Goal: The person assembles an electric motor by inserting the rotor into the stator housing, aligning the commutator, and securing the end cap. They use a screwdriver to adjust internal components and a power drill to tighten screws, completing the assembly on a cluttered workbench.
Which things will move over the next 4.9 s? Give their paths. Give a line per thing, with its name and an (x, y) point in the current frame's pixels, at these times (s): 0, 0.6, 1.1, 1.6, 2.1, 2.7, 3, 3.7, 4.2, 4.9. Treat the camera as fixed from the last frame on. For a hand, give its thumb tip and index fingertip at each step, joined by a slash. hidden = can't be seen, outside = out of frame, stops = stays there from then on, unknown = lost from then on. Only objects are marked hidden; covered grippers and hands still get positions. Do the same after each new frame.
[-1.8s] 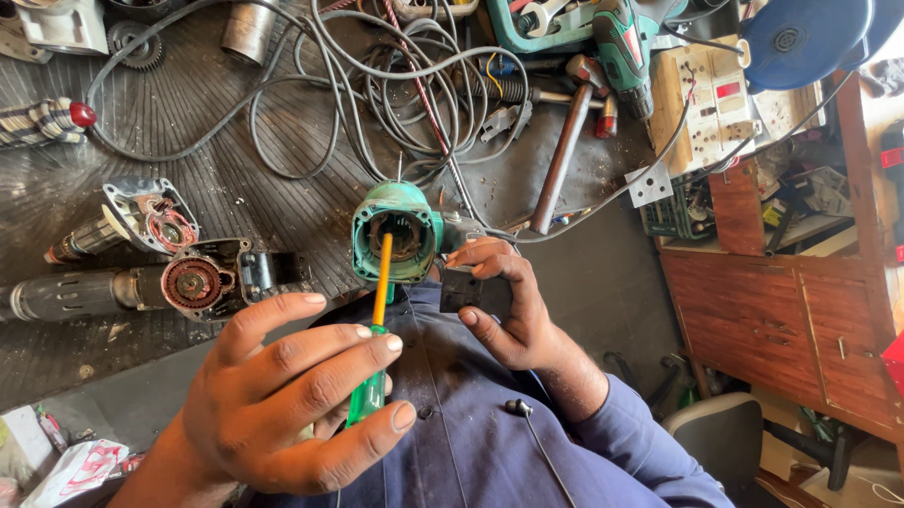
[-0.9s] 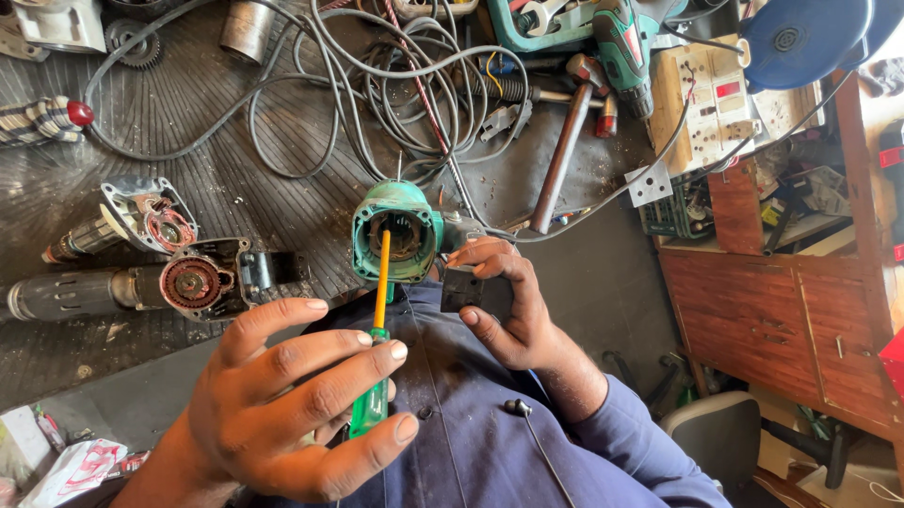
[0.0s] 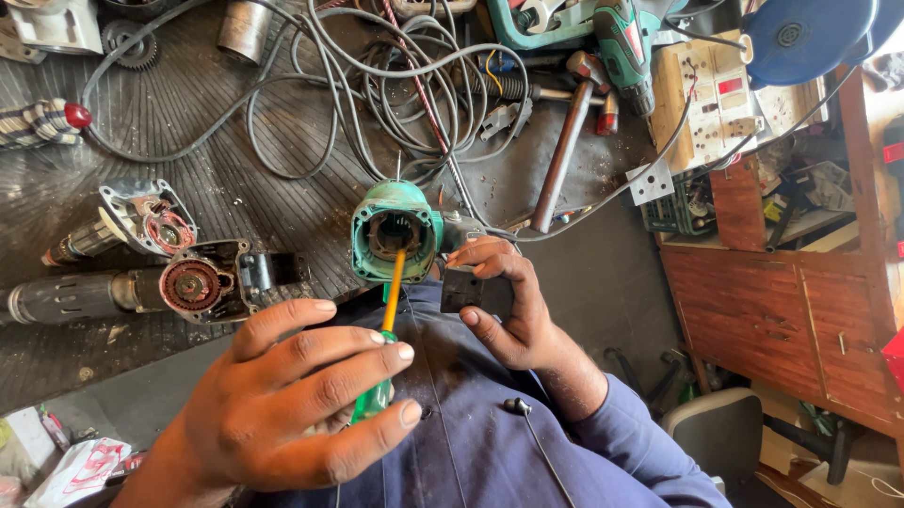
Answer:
yellow-shaft screwdriver with green handle: (386, 339) (338, 334) hidden hidden hidden hidden hidden hidden hidden hidden
steel-shaft screwdriver with green handle: (386, 292) (386, 292) (386, 292) (386, 292) (385, 283) (389, 298) (382, 324) (384, 340) (468, 258) (455, 258)
teal motor housing with grey handle: (400, 236) (398, 235) (398, 233) (395, 230) (401, 220) (410, 217) (418, 217) (443, 201) (442, 207) (439, 221)
left hand: (389, 392)/(403, 404) (338, 382)/(338, 382) (99, 314)/(58, 312) (202, 290)/(182, 281) (399, 300)/(372, 302) (398, 327)/(375, 328) (385, 354)/(366, 342) (391, 404)/(360, 394) (491, 295)/(478, 279) (473, 289)/(460, 277)
right hand: (462, 314)/(480, 271) (465, 312)/(482, 269) (474, 304)/(492, 259) (481, 295)/(499, 245) (491, 282)/(508, 233) (510, 287)/(511, 232) (521, 270)/(512, 212) (557, 222)/(539, 174) (536, 245)/(523, 192) (527, 277)/(518, 220)

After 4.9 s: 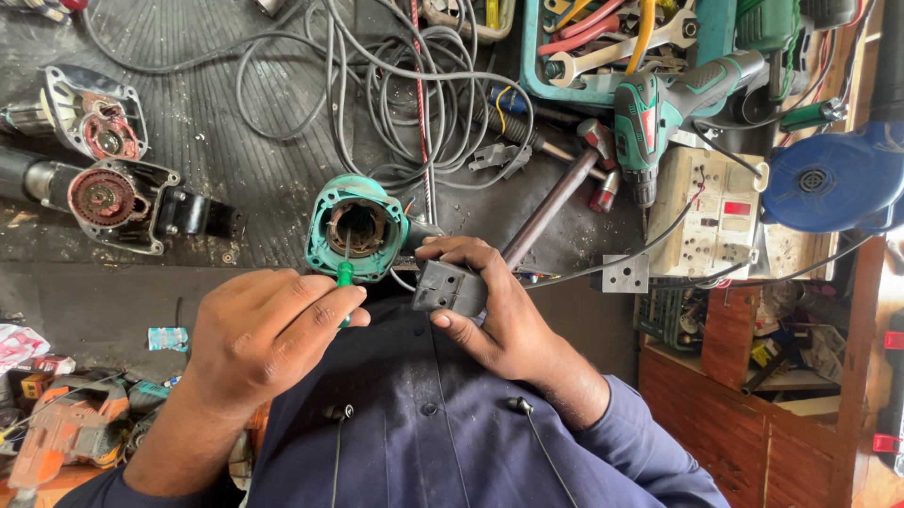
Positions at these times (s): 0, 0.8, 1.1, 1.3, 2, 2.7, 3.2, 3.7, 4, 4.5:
steel-shaft screwdriver with green handle: (346, 270) (349, 280) (348, 283) (347, 287) (344, 270) (205, 273) (89, 266) (239, 149) (235, 141) (269, 152)
teal motor housing with grey handle: (360, 229) (363, 233) (362, 233) (362, 232) (362, 233) (359, 231) (350, 218) stops
dark grey power cord: (619, 261) (619, 261) (619, 261) (619, 261) (619, 261) (619, 261) (619, 261) (619, 261) (619, 261) (606, 276)
left hand: (368, 311)/(355, 293) (367, 310)/(352, 295) (367, 318)/(353, 302) (363, 328)/(351, 307) (367, 308)/(351, 291) (282, 342)/(212, 290) (293, 306)/(185, 192) (354, 276)/(306, 143) (354, 274)/(309, 141) (357, 249)/(318, 136)
right hand: (431, 320)/(446, 259) (429, 332)/(443, 270) (427, 330)/(443, 269) (426, 330)/(442, 270) (425, 330)/(440, 267) (423, 325)/(440, 264) (425, 291)/(441, 243) (439, 281)/(459, 225) (627, 241)/(643, 237) (657, 229)/(664, 249)

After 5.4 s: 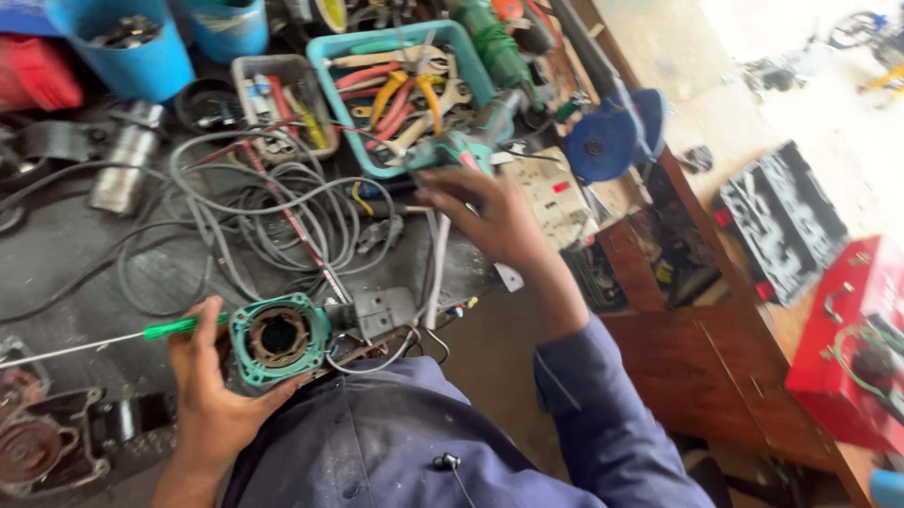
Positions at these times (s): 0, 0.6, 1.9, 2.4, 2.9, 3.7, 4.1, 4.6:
steel-shaft screwdriver with green handle: (148, 333) (171, 334) hidden hidden hidden outside stops
teal motor housing with grey handle: (281, 339) (277, 350) (296, 341) (323, 313) (342, 307) (279, 294) stops
rotor with metal end plate: (17, 378) (17, 378) (17, 378) (17, 378) (17, 378) outside outside outside
dark grey power cord: (438, 205) (441, 236) (399, 230) stops
right hand: (441, 204)/(437, 176) (418, 269)/(426, 257) (353, 312)/(393, 274) (363, 273)/(407, 246) (350, 261)/(400, 237) (236, 348)/(255, 322) (201, 385)/(208, 358) outside

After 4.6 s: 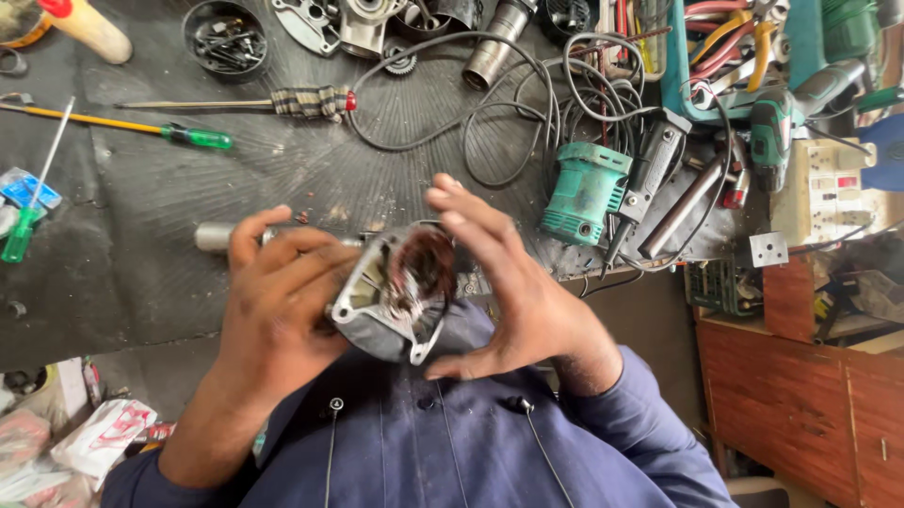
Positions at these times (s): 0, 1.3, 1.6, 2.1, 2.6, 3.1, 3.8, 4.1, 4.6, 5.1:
steel-shaft screwdriver with green handle: (30, 212) (30, 212) (30, 212) (23, 180) (101, 197) (319, 268) (345, 313) (310, 332) (261, 280) (408, 247)
rotor with metal end plate: (374, 292) (458, 156) (439, 170) stops
left hand: (369, 309)/(366, 267) (373, 294)/(374, 251) (374, 287)/(373, 247) (45, 174)/(6, 143) (75, 170)/(66, 159) (329, 233)/(323, 189) (371, 306)/(367, 304) (334, 340)/(292, 343) (262, 304)/(264, 306) (409, 251)/(424, 239)
right hand: (432, 370)/(444, 213) (496, 121)/(488, 128) (460, 148)/(509, 123) (447, 316)/(490, 242) (423, 316)/(474, 225) (411, 309)/(463, 221) (411, 301)/(461, 219) (412, 300)/(461, 219) (410, 298)/(460, 219) (406, 305)/(456, 218)

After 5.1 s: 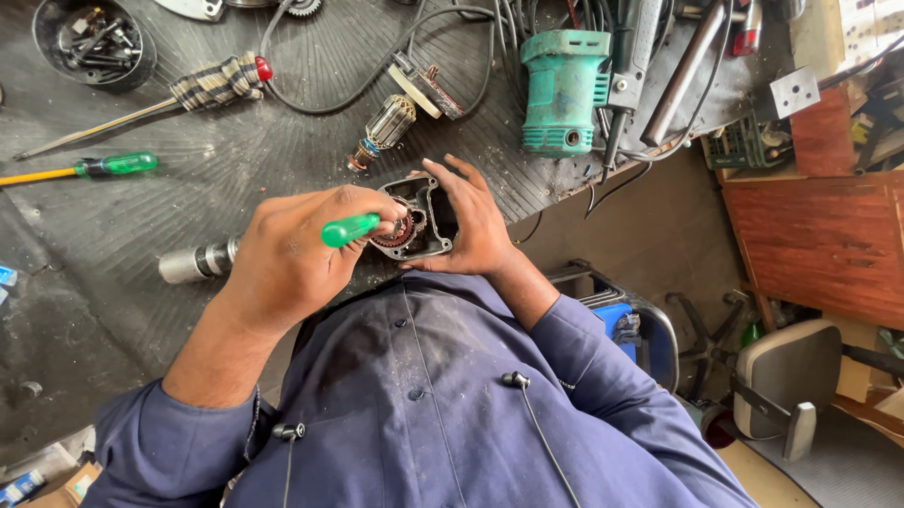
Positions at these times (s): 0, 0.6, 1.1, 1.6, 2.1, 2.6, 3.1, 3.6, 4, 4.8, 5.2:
steel-shaft screwdriver with green handle: (367, 224) (374, 218) (388, 221) (394, 193) (356, 211) (387, 214) (401, 196) (349, 211) (360, 284) (426, 278) (393, 197)
left hand: (377, 222)/(387, 205) (385, 219)/(386, 208) (395, 226)/(397, 208) (395, 207)/(399, 206) (387, 215)/(398, 206) (389, 215)/(405, 208) (404, 216)/(409, 209) (362, 215)/(377, 211) (371, 268)/(379, 251) (399, 263)/(409, 257) (397, 208)/(413, 213)

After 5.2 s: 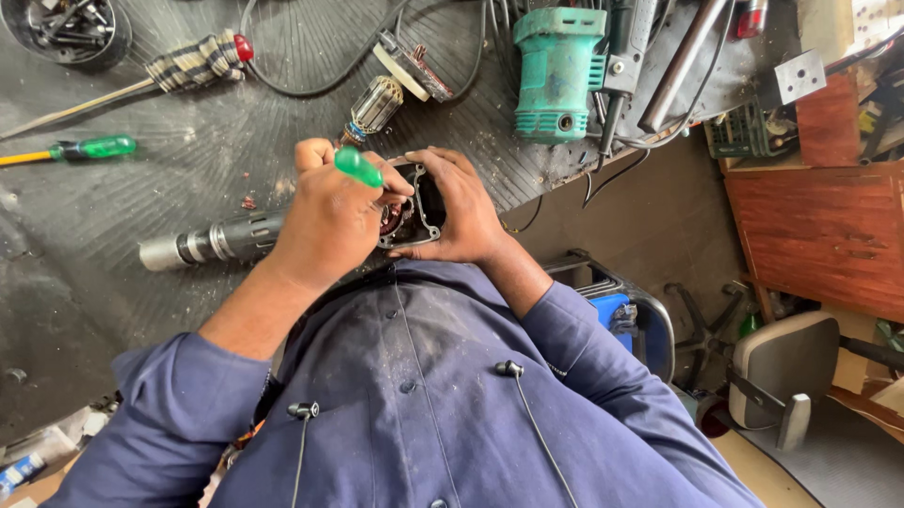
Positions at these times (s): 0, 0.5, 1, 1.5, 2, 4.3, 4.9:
steel-shaft screwdriver with green handle: (376, 179) (339, 187) (347, 196) (359, 221) (324, 185) (383, 188) (272, 259)
left hand: (384, 192)/(400, 198) (379, 194)/(384, 193) (389, 203)/(388, 202) (376, 206)/(390, 205) (395, 189)/(378, 189) outside (179, 287)/(158, 266)
right hand: (395, 255)/(416, 151) (395, 254)/(413, 152) (394, 254)/(413, 153) (395, 254)/(413, 151) (394, 254)/(412, 152) (421, 193)/(456, 153) (297, 265)/(326, 227)

